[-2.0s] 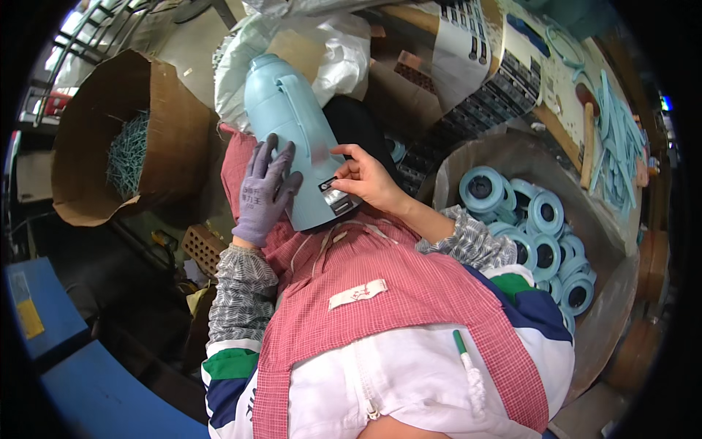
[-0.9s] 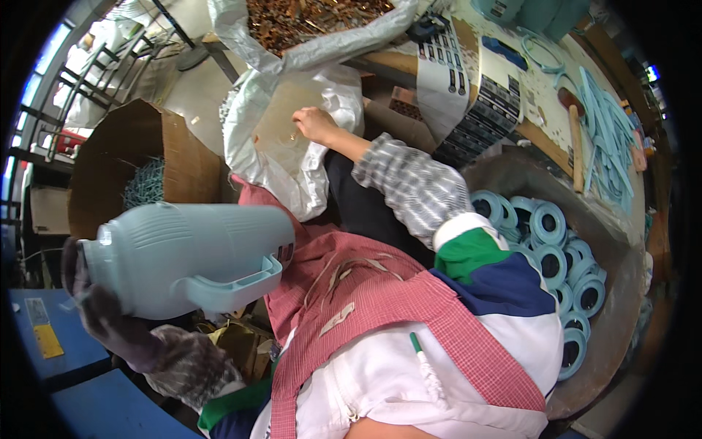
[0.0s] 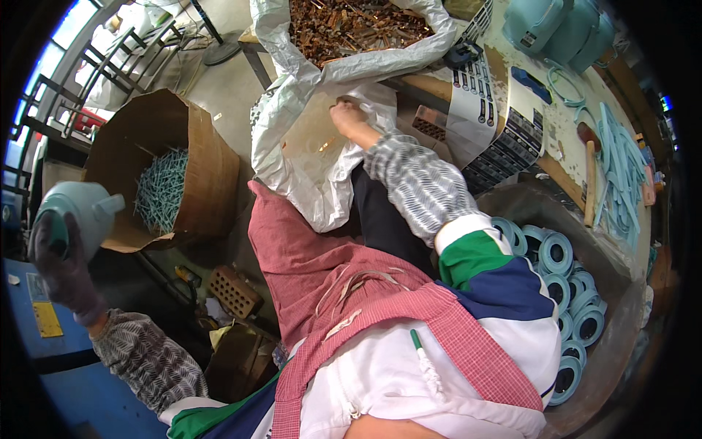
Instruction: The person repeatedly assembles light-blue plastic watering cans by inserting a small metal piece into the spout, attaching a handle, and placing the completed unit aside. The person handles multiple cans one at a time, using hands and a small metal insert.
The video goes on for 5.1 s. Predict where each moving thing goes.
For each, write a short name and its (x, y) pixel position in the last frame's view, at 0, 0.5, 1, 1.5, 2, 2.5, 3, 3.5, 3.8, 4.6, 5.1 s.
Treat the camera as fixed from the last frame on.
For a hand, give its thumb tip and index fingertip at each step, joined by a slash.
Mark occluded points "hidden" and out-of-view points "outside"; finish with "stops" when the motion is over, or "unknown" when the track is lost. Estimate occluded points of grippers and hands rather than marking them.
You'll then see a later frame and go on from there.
light-blue plastic jug: (79, 217) (345, 182) (386, 176) (389, 197) (367, 216) (319, 218) (312, 240) (302, 237) (308, 235) (308, 284) (356, 270)
translucent white sealing ring: hidden (406, 113) (384, 120) hidden hidden hidden hidden hidden hidden hidden hidden
narrow black sticker: hidden hidden hidden hidden hidden (478, 102) (391, 170) (286, 225) (287, 220) hidden hidden
left hand: (64, 219)/(39, 219) (361, 170)/(315, 110) (404, 182)/(364, 101) (398, 207)/(395, 122) (334, 253)/(357, 197) (241, 85)/(216, 103) (262, 200)/(251, 167) (272, 208)/(262, 175) (282, 219)/(263, 175) (265, 264)/(265, 257) (307, 243)/(306, 232)
right hand: (337, 119)/(337, 115) (417, 103)/(404, 119) (390, 143)/(378, 131) (391, 182)/(377, 175) (480, 92)/(476, 80) (478, 92)/(478, 89) (397, 168)/(399, 164) (295, 218)/(300, 215) (295, 212)/(301, 209) (321, 147)/(319, 141) (320, 131)/(325, 121)

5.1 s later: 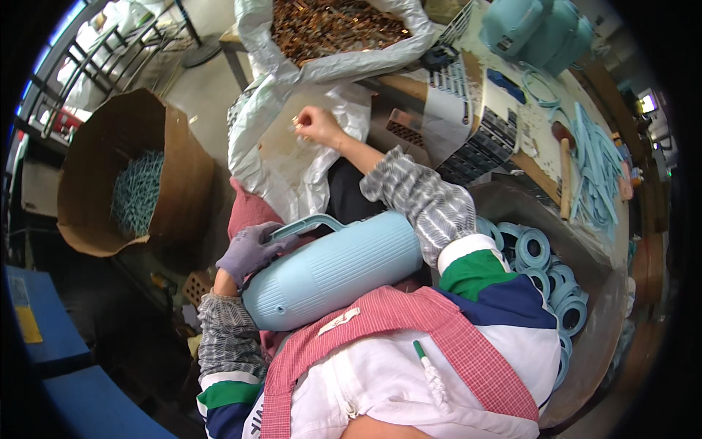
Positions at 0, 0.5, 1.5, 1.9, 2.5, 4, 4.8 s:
light-blue plastic jug: (332, 270) (337, 265) (338, 266) (340, 268) (318, 249) (299, 264) (373, 257)
black rectangular label: hidden hidden hidden hidden (388, 245) (383, 275) hidden
small copper-colored insert: (296, 124) (263, 162) (309, 217) (311, 216) hidden hidden hidden
left hand: (282, 244)/(281, 234) (262, 189)/(246, 163) (302, 231)/(304, 217) (307, 219)/(309, 221) (286, 282)/(280, 255) (304, 316)/(277, 287) (273, 232)/(278, 196)
right hand: (294, 132)/(299, 122) (269, 165)/(267, 157) (329, 216)/(330, 213) (328, 218)/(329, 216) (289, 65)/(286, 59) (310, 305)/(308, 297) (384, 231)/(387, 221)

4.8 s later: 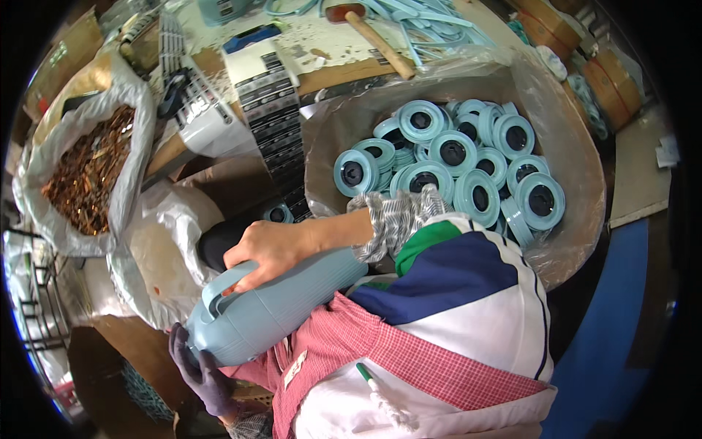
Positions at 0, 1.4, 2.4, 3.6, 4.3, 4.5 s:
light-blue plastic jug: (269, 305) (191, 350) (227, 356) (261, 344) stops
light-blue arched carrying handle: hidden hidden hidden (143, 218) (146, 295) (151, 305)
left hand: (203, 355)/(181, 331) (206, 431)/(202, 411) (147, 384)/(120, 367) (182, 305)/(135, 288) (216, 365)/(218, 366) (220, 369)/(221, 365)
right hand: (242, 293)/(245, 274) (330, 329)/(297, 328) (226, 298)/(227, 301) (176, 306)/(161, 283) (218, 304)/(214, 309) (219, 313)/(212, 316)

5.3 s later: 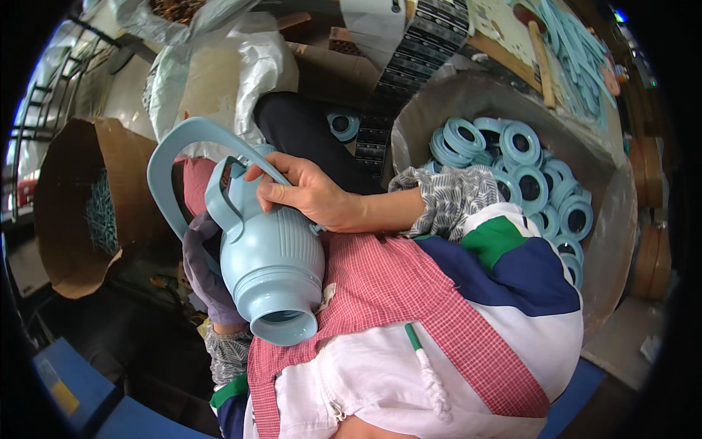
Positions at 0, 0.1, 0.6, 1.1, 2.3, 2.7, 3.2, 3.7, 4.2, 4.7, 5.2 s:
light-blue plastic jug: (270, 247) (273, 245) (203, 244) hidden hidden hidden hidden outside hidden hidden hidden
light-blue plastic jug: hidden hidden hidden hidden hidden (327, 346) (321, 343) (198, 263) (234, 158) (240, 171) (238, 181)
light-blue arched carrying handle: (192, 130) (201, 124) (85, 343) hidden hidden hidden hidden hidden hidden hidden hidden
black rectangular label: hidden hidden hidden hidden hidden hidden hidden (455, 4) (315, 129) (299, 195) (306, 209)
left hand: (185, 238)/(212, 217) (186, 234)/(216, 212) (109, 248)/(100, 218) (193, 180)/(195, 150) (187, 244)/(183, 233) (307, 372)/(307, 372) (302, 321)/(298, 323) (231, 306)/(225, 304) (191, 177)/(162, 164) (214, 131)/(198, 112) (138, 144)/(146, 134)
right hand: (260, 186)/(248, 182) (264, 182)/(252, 178) (178, 168)/(156, 157) unknown

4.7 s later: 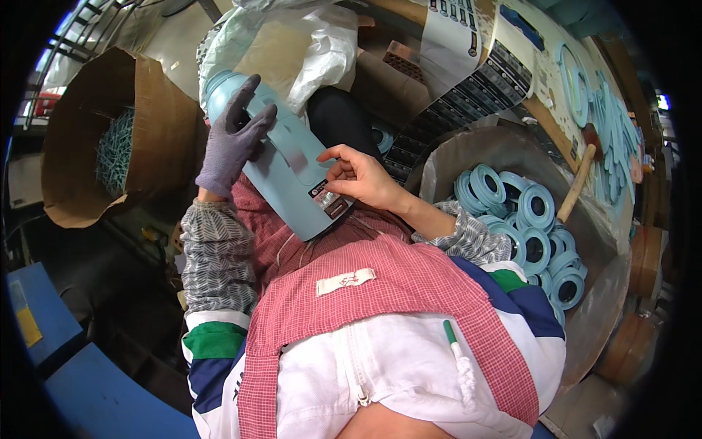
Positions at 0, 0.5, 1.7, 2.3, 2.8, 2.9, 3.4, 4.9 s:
light-blue plastic jug: (280, 157) (269, 164) (23, 173) (321, 84) (324, 116) (325, 121) (332, 153) (261, 170)
black rectangular label: (329, 199) (329, 213) hidden hidden hidden hidden hidden hidden
left hand: (268, 110)/(254, 84) (180, 94)/(190, 87) unknown
right hand: (327, 187)/(319, 163) (329, 181)/(332, 161) (327, 88)/(334, 87) (343, 60)/(333, 49) (339, 129)/(324, 120) (339, 130)/(322, 118) (352, 164)/(348, 157) (240, 146)/(243, 142)

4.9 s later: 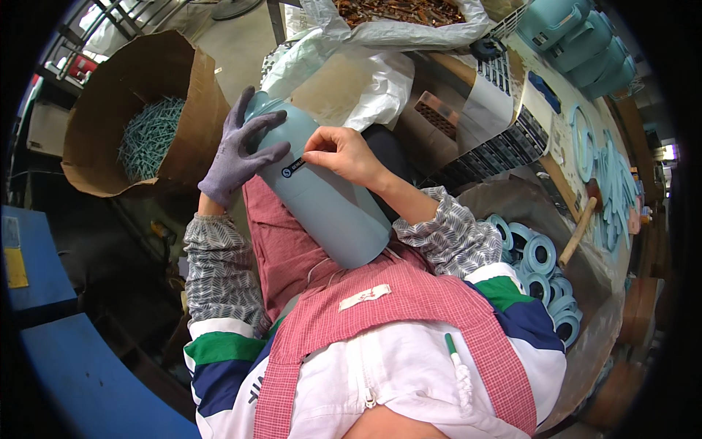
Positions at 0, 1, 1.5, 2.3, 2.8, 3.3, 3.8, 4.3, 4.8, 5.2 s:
light-blue plastic jug: (318, 184) (294, 244) (363, 227) (351, 231) (356, 235) (345, 212) (327, 226) (331, 219) (454, 175) (469, 140)
wooden-handled mallet: (582, 219) (582, 219) (582, 219) (582, 219) (582, 219) (582, 219) (582, 219) (582, 219) (582, 219) (595, 160)
black rectangular label: hidden hidden hidden hidden hidden (419, 220) (415, 239) hidden hidden hidden
small copper-colored insert: hidden hidden (331, 147) (318, 179) hidden hidden hidden hidden (480, 120) (487, 92)
left hand: (285, 153)/(280, 116) (242, 228)/(242, 219) (322, 182)/(313, 167) (314, 195)/(313, 175) (317, 185)/(315, 188) (305, 238)/(306, 206) (317, 271)/(293, 235) (312, 261)/(310, 230) (380, 87)/(384, 83) (409, 54)/(406, 52)
right hand: (304, 158)/(307, 155) (405, 26)/(409, 22) (339, 140)/(337, 132) (331, 178)/(334, 172) (332, 175)/(337, 170) (394, 15)/(403, 10) (332, 246)/(328, 238) (345, 261)/(333, 234) (549, 138)/(556, 138) (583, 151)/(590, 145)

